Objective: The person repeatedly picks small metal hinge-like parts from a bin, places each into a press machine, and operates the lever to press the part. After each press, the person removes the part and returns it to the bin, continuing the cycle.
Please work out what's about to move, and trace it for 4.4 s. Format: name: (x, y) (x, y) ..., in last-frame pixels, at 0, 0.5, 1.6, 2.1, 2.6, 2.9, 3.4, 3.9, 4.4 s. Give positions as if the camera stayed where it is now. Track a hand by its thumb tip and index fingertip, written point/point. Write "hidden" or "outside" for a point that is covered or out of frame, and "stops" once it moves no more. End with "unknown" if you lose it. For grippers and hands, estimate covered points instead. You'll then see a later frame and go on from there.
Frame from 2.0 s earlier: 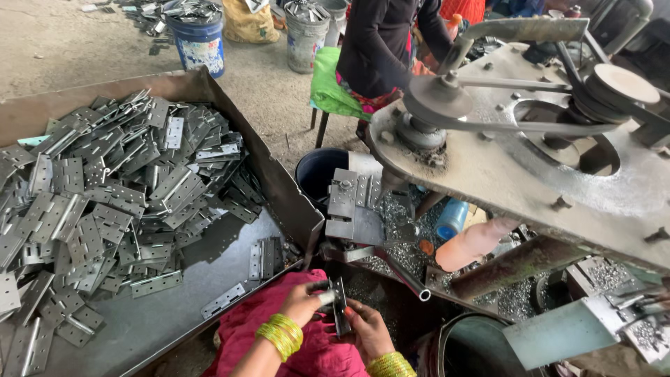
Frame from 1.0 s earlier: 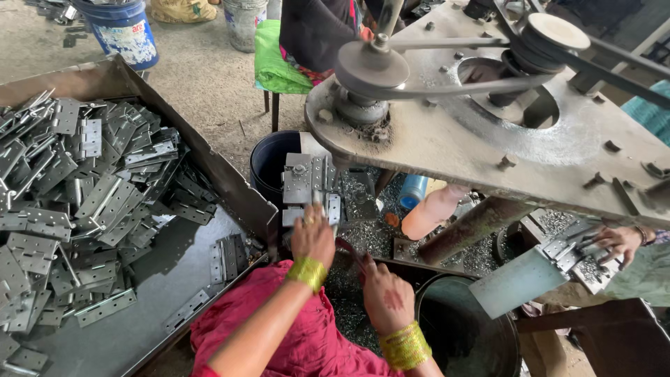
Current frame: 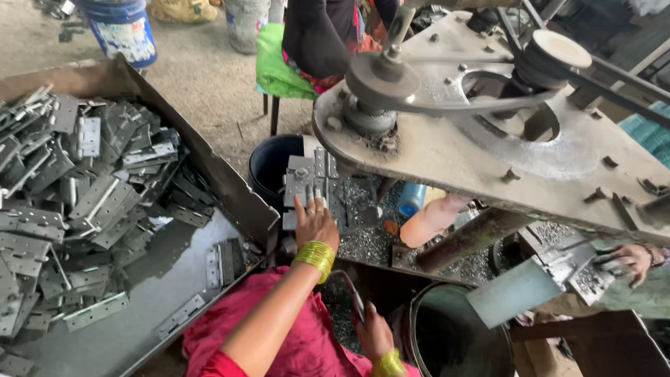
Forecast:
metal press lever: (356, 301) (354, 293) (357, 266) (364, 277) (355, 263) (357, 296) (354, 292) (357, 288) (359, 280)
steel hinge: (337, 213) (337, 213) (337, 213) (341, 208) (324, 201) (325, 202) (323, 206) (321, 197) (322, 185)
left hand: (332, 216)/(323, 202) (325, 206)/(320, 194) (327, 238)/(322, 228) (360, 227)/(353, 226) (331, 223)/(323, 216) (329, 225)/(323, 214) (328, 225)/(319, 213) (323, 225)/(321, 213) (319, 215)/(320, 207)
right hand: (353, 310)/(369, 295) (358, 312)/(367, 301) (367, 265)/(399, 232) (375, 257)/(400, 230) (364, 267)/(375, 249) (354, 310)/(365, 300) (356, 307)/(361, 301) (361, 304)/(367, 298) (361, 302)/(369, 296)

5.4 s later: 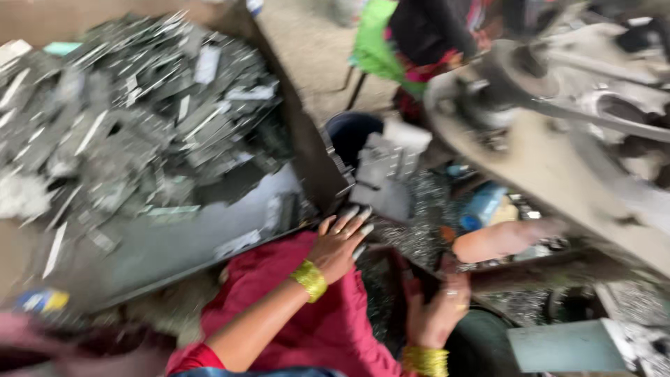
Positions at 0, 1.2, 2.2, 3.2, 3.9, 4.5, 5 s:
metal press lever: (410, 269) (419, 254) (398, 267) (408, 254) (406, 246) (405, 246) (404, 254)
steel hinge: hidden (338, 262) (392, 191) (406, 145) stops
steel hinge: hidden (278, 213) (278, 213) (286, 206) (246, 231) (246, 232) (394, 181)
left hand: (357, 245)/(365, 225) (332, 266)/(343, 243) (390, 211)/(383, 212) (287, 215)/(280, 188) (235, 223)/(240, 214) (242, 239)/(247, 222) (384, 195)/(392, 176)
right hand: (413, 281)/(443, 266) (341, 283)/(338, 274) (396, 292)/(410, 275) (425, 259)/(433, 254) (418, 256)/(424, 251) (412, 258)/(420, 255) (412, 260)/(420, 256)

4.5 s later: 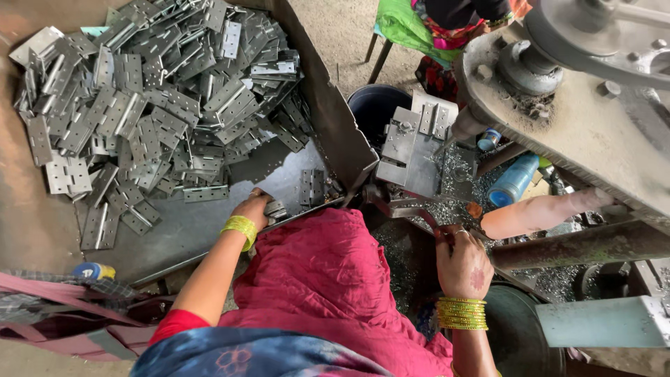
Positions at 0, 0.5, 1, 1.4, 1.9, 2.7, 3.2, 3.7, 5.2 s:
metal press lever: (431, 222) (431, 230) (426, 241) (422, 253) (421, 251) (422, 254) (436, 245) (430, 237) (415, 257)
steel hinge: (273, 209) (422, 156) (423, 160) (424, 153) (428, 143) (429, 133) hidden hidden hidden
steel hinge: hidden (425, 182) (425, 182) (425, 182) (425, 182) (425, 182) (440, 166) (423, 170) (429, 145)
left hand: (269, 216)/(273, 200) (410, 172)/(418, 151) (411, 181)/(405, 178) (411, 182)/(408, 173) (410, 172)/(407, 163) (419, 168)/(412, 158) (443, 185)/(440, 183) (421, 198)/(403, 190) (411, 175)/(406, 173)
right hand: (439, 234)/(447, 231) (439, 236)/(447, 232) (429, 255)/(443, 242) (422, 273)/(433, 268) (420, 271)/(432, 269) (425, 269)/(443, 254) (452, 238)/(487, 222) (431, 248)/(448, 232) (414, 276)/(426, 272)

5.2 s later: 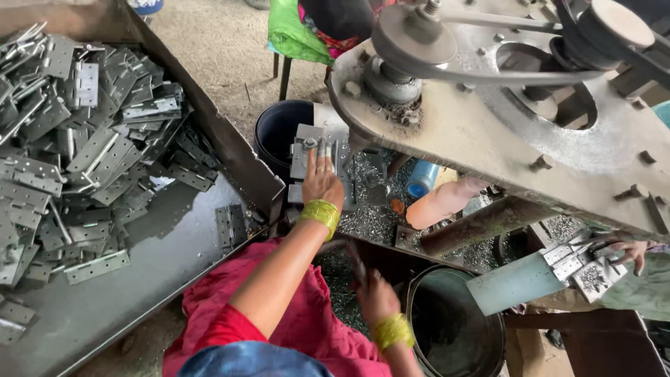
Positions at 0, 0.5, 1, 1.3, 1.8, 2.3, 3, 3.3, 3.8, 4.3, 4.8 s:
metal press lever: (357, 264) (357, 279) (368, 258) (365, 243) (362, 249) (363, 256) (357, 264) (356, 276) (357, 273) (358, 272) (364, 252)
steel hinge: (334, 159) (332, 148) (331, 143) (331, 143) (331, 143) (331, 143) (331, 143) (331, 143) (331, 143) hidden hidden
steel hinge: (230, 226) (230, 226) (231, 219) (225, 211) (208, 247) (337, 189) (331, 172) (334, 165) (334, 155) (334, 149) hidden
steel hinge: hidden hidden hidden hidden hidden hidden (346, 192) (346, 192) (346, 192) (346, 192) (353, 174)
left hand: (331, 187)/(327, 185) (336, 177)/(330, 172) (250, 238)/(240, 230) (237, 213)/(232, 204) (216, 248)/(219, 243) (348, 213)/(341, 201) (335, 196)/(329, 180) (336, 193)/(331, 179) (332, 189)/(328, 178) (331, 175)/(325, 156) (361, 193)/(362, 182)
right hand: (359, 284)/(369, 276) (359, 294)/(370, 280) (384, 257)/(395, 235) (385, 236)/(388, 230) (374, 255)/(378, 252) (355, 264)/(368, 247) (358, 284)/(369, 274) (354, 292)/(363, 282) (356, 292)/(364, 288) (354, 284)/(369, 274) (374, 244)/(406, 217)

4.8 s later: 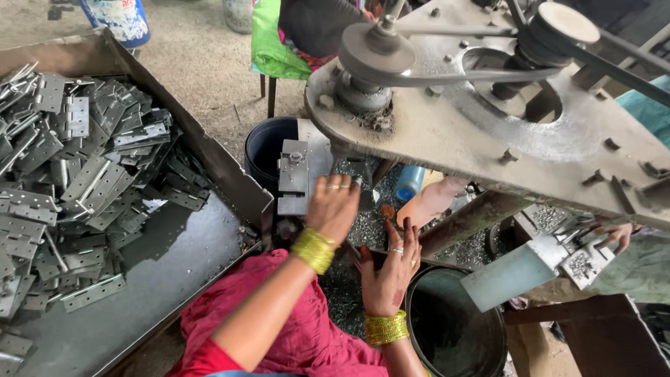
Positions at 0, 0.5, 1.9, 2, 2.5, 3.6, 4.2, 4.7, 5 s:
metal press lever: (355, 257) (351, 251) (354, 274) (355, 281) (356, 279) (367, 242) (352, 256) (352, 257) (353, 279)
steel hinge: (341, 183) (326, 200) (316, 169) (315, 169) (315, 160) (313, 149) stops
steel hinge: hidden hidden hidden hidden hidden (238, 246) (304, 216) (324, 195) (323, 188)
steel hinge: hidden hidden hidden hidden hidden hidden (307, 224) (333, 200) (333, 201)
left hand: (351, 201)/(351, 190) (322, 227)/(317, 218) (321, 192)/(317, 178) (322, 196)/(318, 180) (326, 182)/(320, 168) (222, 246)/(216, 239) (293, 225)/(290, 205) (329, 220)/(323, 212) (325, 212)/(320, 207)
right hand: (365, 248)/(392, 219) (357, 257)/(368, 232) (356, 290)/(369, 282) (353, 296)/(366, 287) (358, 301)/(366, 289) (382, 245)/(390, 234) (358, 270)/(361, 263) (348, 269)/(358, 248) (353, 298)/(363, 285)

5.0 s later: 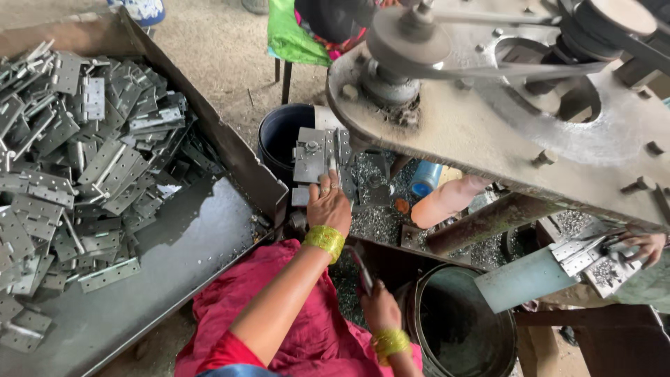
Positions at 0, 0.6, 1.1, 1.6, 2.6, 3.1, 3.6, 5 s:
metal press lever: (363, 272) (366, 273) (365, 268) (367, 260) (367, 251) (367, 254) (366, 254) (364, 276)
steel hinge: (337, 179) (337, 159) (336, 156) (337, 153) hidden hidden hidden hidden
steel hinge: (349, 190) (349, 190) (349, 190) (349, 190) (349, 190) (344, 187) (340, 182) (338, 158)
left hand: (338, 204)/(333, 199) (340, 195)/(337, 187) (331, 193)/(329, 184) (333, 183)/(328, 174) (328, 221)/(332, 209) (347, 202)/(341, 191) (338, 201)/(331, 197) (339, 190)/(333, 183)
right hand: (362, 291)/(373, 279) (365, 289)/(373, 278) (363, 288)/(376, 281) (367, 279)/(381, 273) (372, 251)/(395, 225) (381, 250)/(401, 230) (369, 271)/(381, 256) (364, 288)/(373, 279)

